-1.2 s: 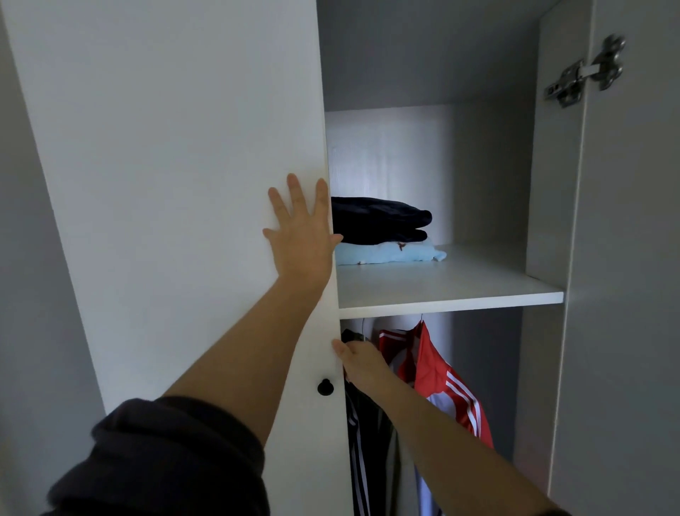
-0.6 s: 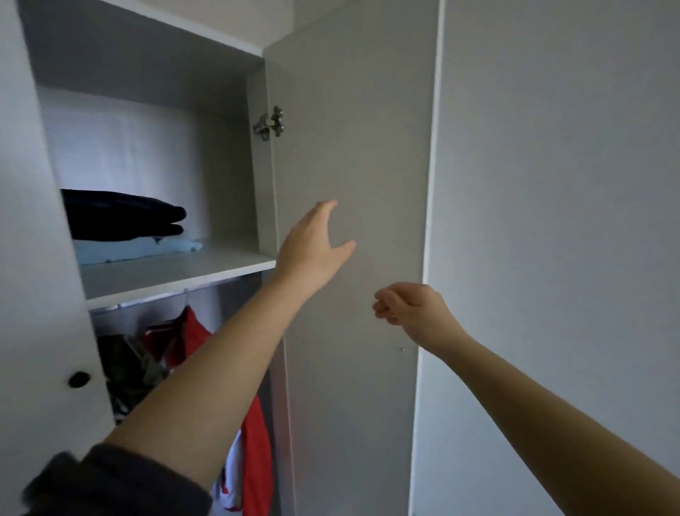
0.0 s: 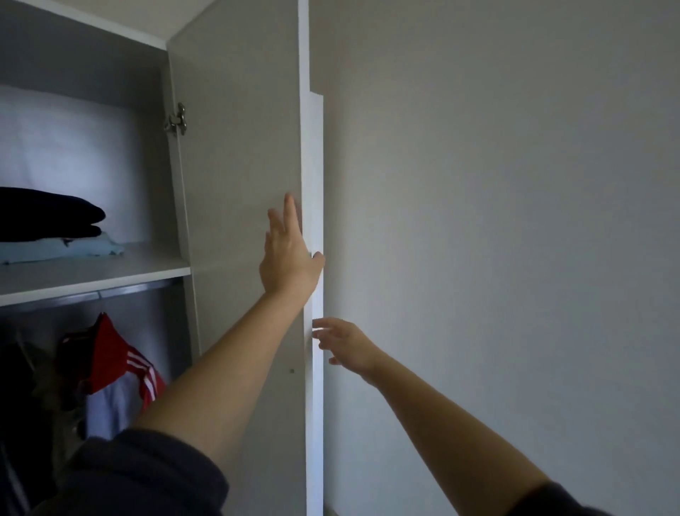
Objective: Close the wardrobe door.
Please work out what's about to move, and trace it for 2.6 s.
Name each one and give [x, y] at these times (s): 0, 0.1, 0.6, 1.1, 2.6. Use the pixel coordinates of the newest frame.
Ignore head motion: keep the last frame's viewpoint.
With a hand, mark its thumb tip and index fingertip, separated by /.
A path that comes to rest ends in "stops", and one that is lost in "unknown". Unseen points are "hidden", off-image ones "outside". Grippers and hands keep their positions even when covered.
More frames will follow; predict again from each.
white wardrobe door with black knob: [250, 266] [250, 269] [218, 326] [102, 312] [43, 278]
left hand: [316, 252]/[285, 196] [311, 254]/[282, 198] [247, 265]/[213, 193] outside outside
right hand: [324, 334]/[309, 330] [323, 340]/[306, 339] [252, 392]/[247, 392] [39, 435]/[25, 441] outside

